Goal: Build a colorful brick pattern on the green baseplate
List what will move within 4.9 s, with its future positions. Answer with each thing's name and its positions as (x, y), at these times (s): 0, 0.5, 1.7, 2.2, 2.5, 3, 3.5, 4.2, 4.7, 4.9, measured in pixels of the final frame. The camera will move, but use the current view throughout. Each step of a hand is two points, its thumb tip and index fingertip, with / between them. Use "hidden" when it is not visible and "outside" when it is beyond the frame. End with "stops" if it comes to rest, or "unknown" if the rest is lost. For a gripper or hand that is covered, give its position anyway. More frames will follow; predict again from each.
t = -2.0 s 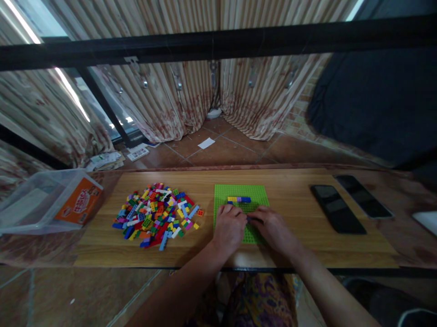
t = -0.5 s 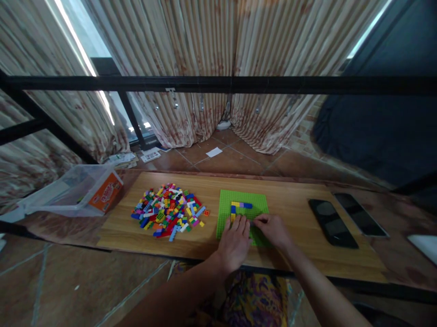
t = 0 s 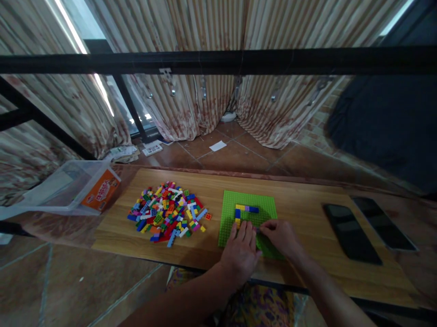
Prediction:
dark green brick: hidden hidden hidden hidden hidden hidden (241, 250) (262, 218) (259, 220) (258, 219)
left hand: (262, 251)/(255, 229) (263, 251)/(257, 228) (173, 216)/(177, 212) (142, 209)/(146, 201) (142, 203)/(152, 197) (141, 200)/(144, 196) (242, 256)/(244, 254) (240, 227)/(246, 218) (248, 233)/(254, 223) (251, 234)/(256, 224)

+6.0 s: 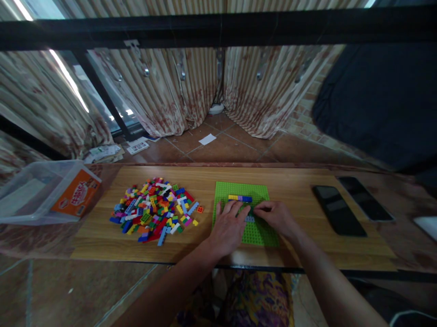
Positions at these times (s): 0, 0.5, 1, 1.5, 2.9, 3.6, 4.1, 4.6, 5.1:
small orange brick: (201, 209) (201, 209) (201, 209) (201, 209) (201, 209) (201, 209) (201, 212) (263, 206) (255, 201)
left hand: (245, 223)/(251, 209) (245, 223)/(251, 211) (246, 223)/(251, 211) (247, 224)/(250, 212) (219, 243)/(221, 226) (198, 263)/(206, 247) (181, 272)/(192, 254) (210, 250)/(220, 236) (239, 212)/(243, 203)
right hand: (255, 210)/(253, 212) (255, 211)/(253, 214) (255, 212)/(253, 216) (254, 213)/(252, 216) (251, 205)/(254, 205) (247, 207)/(246, 209) (201, 215)/(198, 212) (261, 208)/(259, 208) (254, 198)/(260, 207)

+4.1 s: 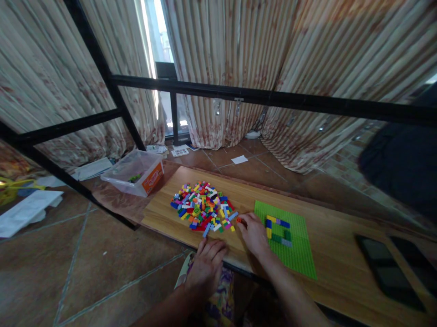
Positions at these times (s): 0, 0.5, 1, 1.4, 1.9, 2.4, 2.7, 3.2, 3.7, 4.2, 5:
small orange brick: (239, 220) (301, 233) (292, 226) (287, 226) (286, 226) (288, 227) hidden hidden hidden hidden hidden
left hand: (220, 263)/(230, 252) (249, 253)/(259, 244) (275, 231)/(280, 224) (279, 232)/(283, 229) (280, 232)/(284, 228) (285, 234)/(286, 231) (285, 235)/(285, 232) (284, 237)/(285, 229) stops
right hand: (240, 222)/(237, 219) (301, 233)/(295, 234) (294, 223)/(297, 234) (288, 224)/(294, 236) (287, 224)/(286, 230) (290, 223)/(287, 230) (290, 223)/(288, 230) (289, 223)/(287, 230) (290, 223)/(289, 232) (289, 226)/(286, 230) (289, 228)/(286, 232)

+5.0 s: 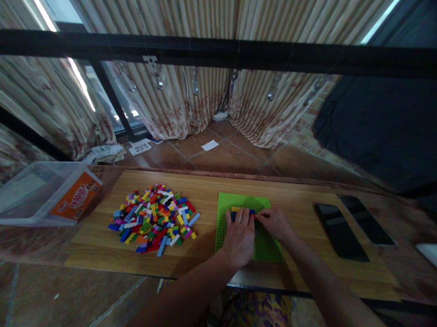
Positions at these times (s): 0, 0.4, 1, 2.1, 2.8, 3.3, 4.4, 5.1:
long light blue brick: (193, 220) (193, 220) (193, 220) (193, 220) (193, 220) (193, 220) (261, 214) (232, 215)
left hand: (251, 232)/(253, 217) (239, 229)/(244, 210) (202, 258)/(210, 243) (116, 234)/(115, 223) (117, 214)/(119, 209) (116, 214)/(121, 210) (116, 215)/(121, 211) (114, 215)/(118, 212)
right hand: (256, 216)/(254, 221) (262, 213)/(258, 215) (228, 213)/(234, 197) (260, 199)/(257, 191) (229, 229)/(236, 208) (213, 227)/(208, 215) (264, 222)/(262, 218) (238, 215)/(235, 216)

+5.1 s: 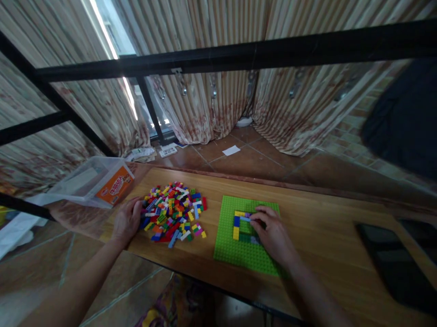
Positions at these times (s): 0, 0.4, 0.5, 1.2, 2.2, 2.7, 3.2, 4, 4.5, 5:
left hand: (139, 203)/(142, 201) (190, 206)/(192, 196) (227, 212)/(231, 203) (240, 214)/(245, 216) (240, 215)/(244, 219) (200, 237)/(207, 230) (172, 253)/(176, 249) (148, 213)/(153, 207) (176, 193)/(181, 192) (175, 193)/(177, 193)
right hand: (252, 221)/(249, 222) (254, 219)/(250, 220) (254, 219)/(251, 218) (257, 217)/(254, 214) (256, 218)/(252, 217) (289, 217)/(286, 212) (233, 261)/(229, 254) (240, 274)/(239, 260) unknown

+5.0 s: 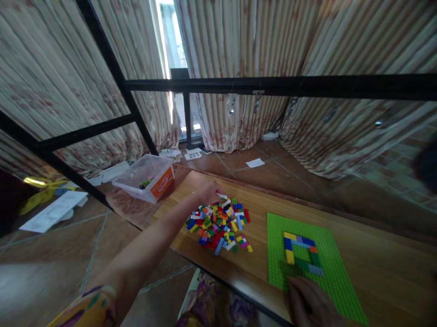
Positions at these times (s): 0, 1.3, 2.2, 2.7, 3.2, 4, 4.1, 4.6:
long white brick: (223, 196) (230, 220) (293, 253) (304, 256) (311, 259) stops
left hand: (219, 198)/(220, 198) (235, 225)/(231, 227) (232, 256)/(233, 245) (223, 254)/(226, 247) (297, 278)/(301, 255) (306, 283)/(306, 259) stops

